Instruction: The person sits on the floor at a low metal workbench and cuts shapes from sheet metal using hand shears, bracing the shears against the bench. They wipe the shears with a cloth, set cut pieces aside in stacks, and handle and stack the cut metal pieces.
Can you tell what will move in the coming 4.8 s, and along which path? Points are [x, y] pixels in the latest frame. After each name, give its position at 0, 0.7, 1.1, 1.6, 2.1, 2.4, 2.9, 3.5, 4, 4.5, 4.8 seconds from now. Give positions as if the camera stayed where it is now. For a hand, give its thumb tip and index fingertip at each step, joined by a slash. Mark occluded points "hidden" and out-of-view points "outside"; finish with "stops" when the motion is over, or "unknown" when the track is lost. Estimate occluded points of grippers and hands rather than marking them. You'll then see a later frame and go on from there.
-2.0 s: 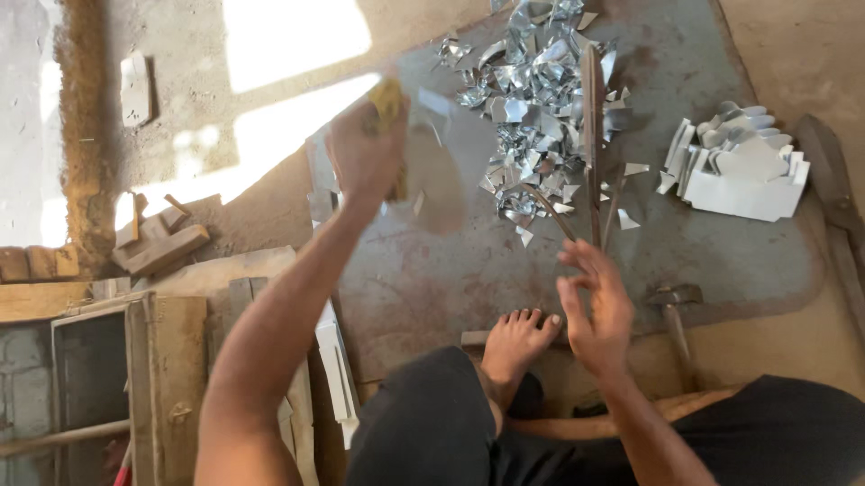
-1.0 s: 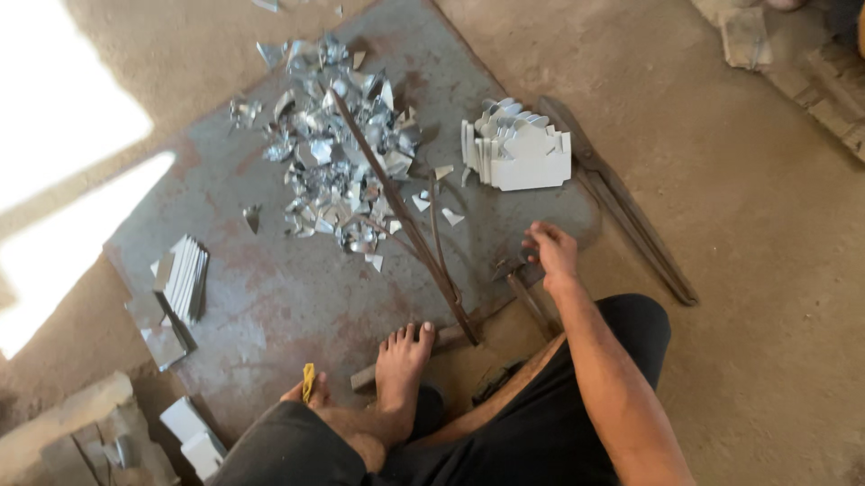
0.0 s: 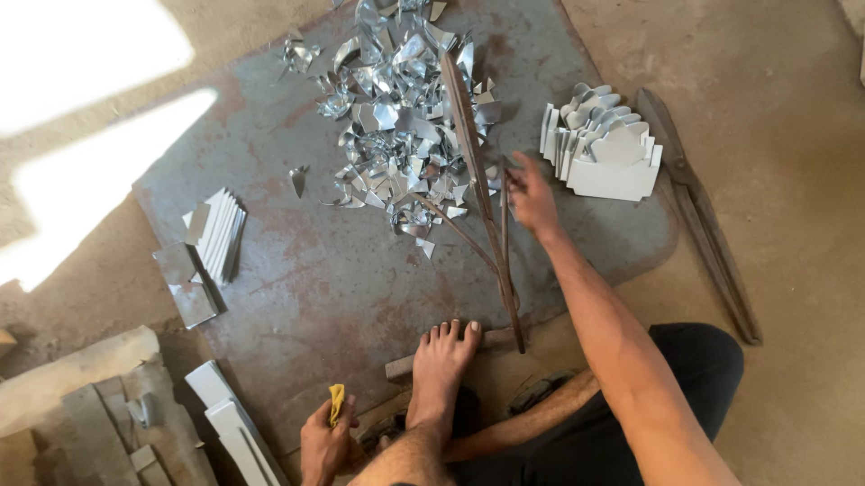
yellow cloth: [335, 402] [338, 381] [343, 380] [338, 383] [363, 390] [363, 415] [367, 459] [375, 434] [342, 450] stops
large bench shears with prop legs: [477, 175] [483, 180] [476, 181] [490, 177] [479, 205] [497, 263] [493, 238] [493, 237] [474, 186] [482, 184] [480, 181]
stack of tapered metal pieces: [216, 232] [216, 232] [216, 232] [216, 232] [216, 232] [216, 232] [216, 232] [216, 232] [216, 232] [231, 216] [238, 229]
left hand: [353, 397]/[351, 406] [355, 378]/[350, 384] [360, 376]/[357, 383] [359, 376]/[353, 379] [379, 385]/[367, 380] [374, 414]/[364, 405] [381, 453]/[366, 448] [373, 439]/[368, 431] [291, 292]/[269, 277] [253, 240]/[210, 184] [254, 245]/[227, 202]
right hand: [508, 178]/[511, 141] [531, 192]/[522, 190] [528, 184]/[486, 191] [541, 230]/[523, 231] [508, 259]/[521, 233] [513, 257]/[520, 234] [504, 254]/[514, 235] [488, 245]/[500, 225] [506, 265]/[514, 252] [521, 276]/[525, 256] [521, 274]/[527, 250]

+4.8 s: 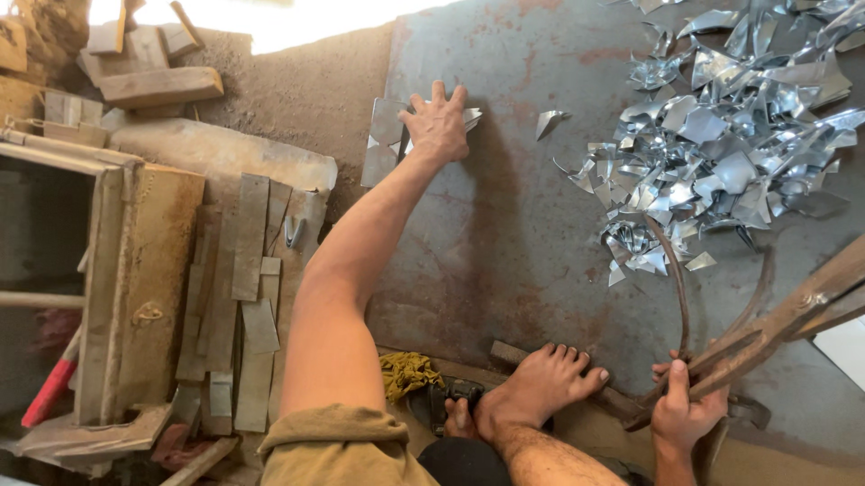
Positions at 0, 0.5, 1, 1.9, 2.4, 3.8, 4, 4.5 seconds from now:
large bench shears with prop legs: [814, 300] [769, 332] [774, 329] [820, 293] [800, 289] [756, 280] [755, 279] [764, 280]
stack of tapered metal pieces: [453, 124] [456, 137] [446, 150] stops
stack of rectangular metal plates: [383, 142] [383, 142] [376, 150] [377, 100] [551, 222] [575, 240] stops
left hand: [454, 148]/[461, 91] [460, 156]/[461, 109] [420, 116]/[383, 85] [395, 118]/[366, 87] [551, 238]/[568, 209] [601, 212]/[623, 225] [591, 197]/[621, 201] [565, 190]/[581, 158]
right hand: [680, 363]/[703, 346] [684, 361]/[707, 347] [685, 360]/[703, 348] [681, 356]/[694, 347] [678, 358]/[690, 348] [666, 356]/[684, 343] stops

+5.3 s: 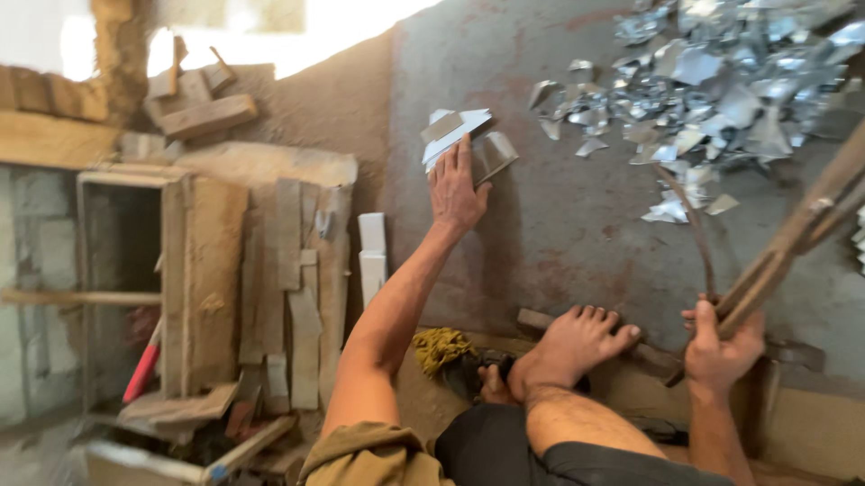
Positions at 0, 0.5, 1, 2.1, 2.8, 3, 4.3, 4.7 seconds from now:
large bench shears with prop legs: [818, 207] [765, 281] [792, 250] [810, 205] [797, 208] stops
stack of rectangular metal plates: [488, 157] [471, 169] stops
stack of long metal strips: [373, 263] [373, 263] [372, 289] [399, 287] [575, 207] stops
left hand: [484, 186]/[458, 138] [401, 296]/[354, 287] [393, 289]/[359, 287] [413, 292]/[380, 278] [559, 231]/[558, 191] [563, 233]/[558, 188] [538, 212]/[539, 193] [534, 203]/[535, 195]

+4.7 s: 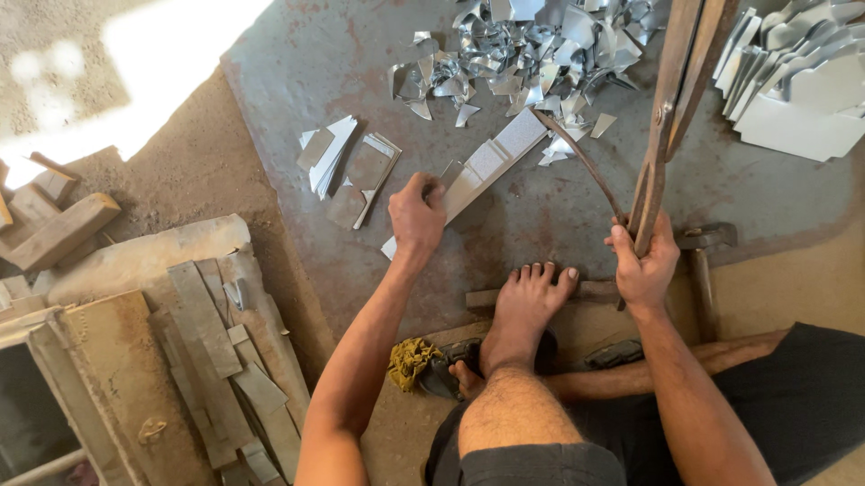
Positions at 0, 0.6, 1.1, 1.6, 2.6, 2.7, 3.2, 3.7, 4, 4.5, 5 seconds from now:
large bench shears with prop legs: [665, 111] [662, 116] [662, 116] [662, 116] [662, 116] [662, 116] [668, 121] stops
small thin metal strip: [443, 181] [551, 250] [579, 275] [588, 238] [594, 112] [594, 46] [641, 92] [642, 91] [639, 90] [636, 86] [640, 75]
left hand: [438, 188]/[436, 180] [552, 256]/[563, 198] [584, 289]/[607, 237] [586, 283]/[585, 183] [591, 126]/[600, 118] [595, 60]/[606, 53] [639, 91]/[653, 87] [641, 91]/[657, 100] [636, 91]/[651, 90] [638, 87]/[642, 98] [635, 78]/[635, 82]
right hand: [619, 226]/[628, 211] [523, 319]/[567, 234] [544, 330]/[602, 234] [618, 297]/[710, 203] [615, 263]/[672, 220] [592, 295]/[649, 254] [596, 359]/[588, 359] [599, 333]/[600, 302] [604, 323]/[590, 300] [599, 337]/[586, 313] [601, 333]/[589, 309]

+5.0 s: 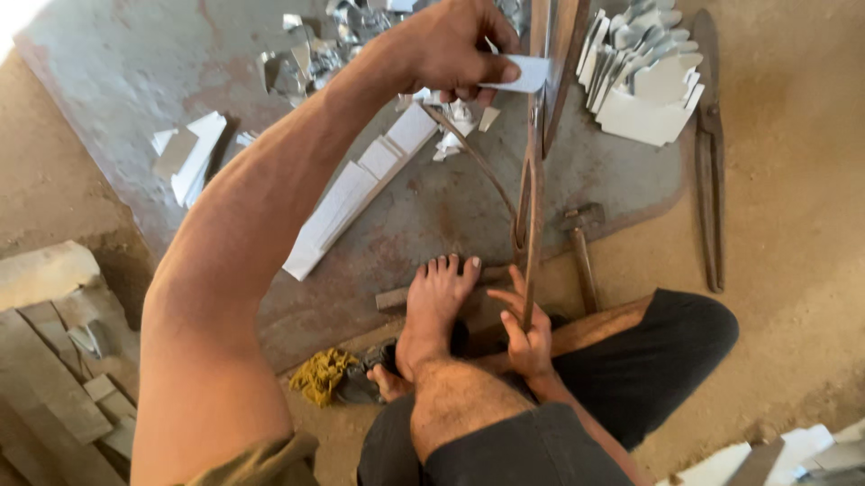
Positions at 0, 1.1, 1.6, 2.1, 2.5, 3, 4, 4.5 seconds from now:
large bench shears with prop legs: [537, 121] [530, 114] [530, 114] [530, 114] [506, 111] [480, 70] [476, 53] [476, 53]
small thin metal strip: [515, 73] [477, 89] [496, 243] [559, 138] [568, 157] stops
left hand: [510, 77]/[511, 80] [474, 103]/[474, 96] [451, 277]/[443, 252] [450, 281]/[454, 262] [453, 256]/[450, 235] [430, 246]/[425, 227] [432, 259]/[422, 252] [433, 255]/[416, 250]
right hand: [506, 315]/[494, 294] [510, 262]/[550, 227] [521, 237]/[523, 227] [534, 181]/[561, 149] [495, 196]/[519, 156] [483, 175]/[505, 121] [529, 323]/[520, 307] [431, 389]/[419, 382]

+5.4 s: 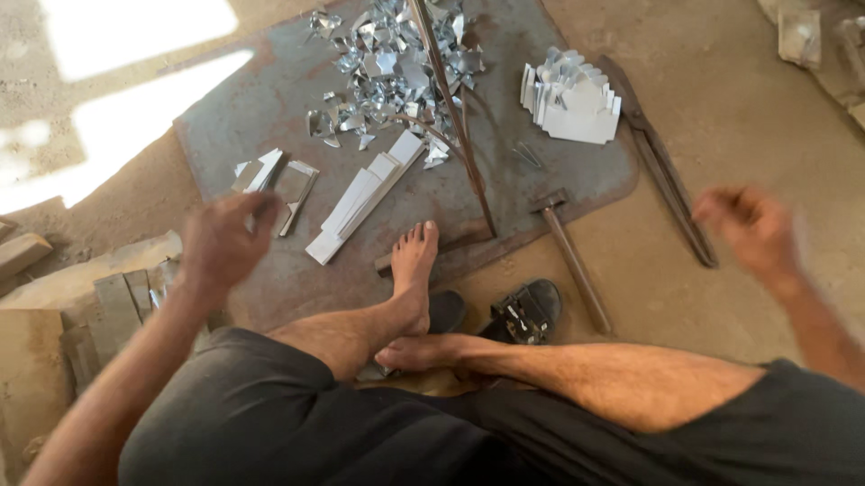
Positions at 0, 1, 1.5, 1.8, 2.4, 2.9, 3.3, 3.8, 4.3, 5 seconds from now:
large bench shears with prop legs: [445, 88] [445, 88] [438, 102] [426, 120] [429, 139] [433, 126] [462, 139] [441, 134] [459, 135] [468, 136]
stack of long metal strips: [365, 196] [365, 196] [365, 196] [365, 196] [365, 196] [365, 196] [373, 201] [348, 237] [346, 229] [349, 227]
left hand: [279, 205]/[283, 201] [312, 278]/[311, 270] [358, 312]/[357, 306] [366, 298]/[363, 295] [416, 268]/[414, 263] [381, 219]/[350, 180] [388, 204]/[373, 180] [359, 245]/[338, 224] [356, 256]/[314, 212] [329, 256]/[315, 245]
right hand: [680, 206]/[686, 193] [623, 287]/[629, 270] [457, 173]/[473, 144] [462, 204]/[474, 176] [452, 201]/[468, 177] [462, 215]/[475, 193] [469, 219]/[479, 201] [458, 206]/[473, 186] [469, 219]/[478, 203] [472, 221]/[480, 202]

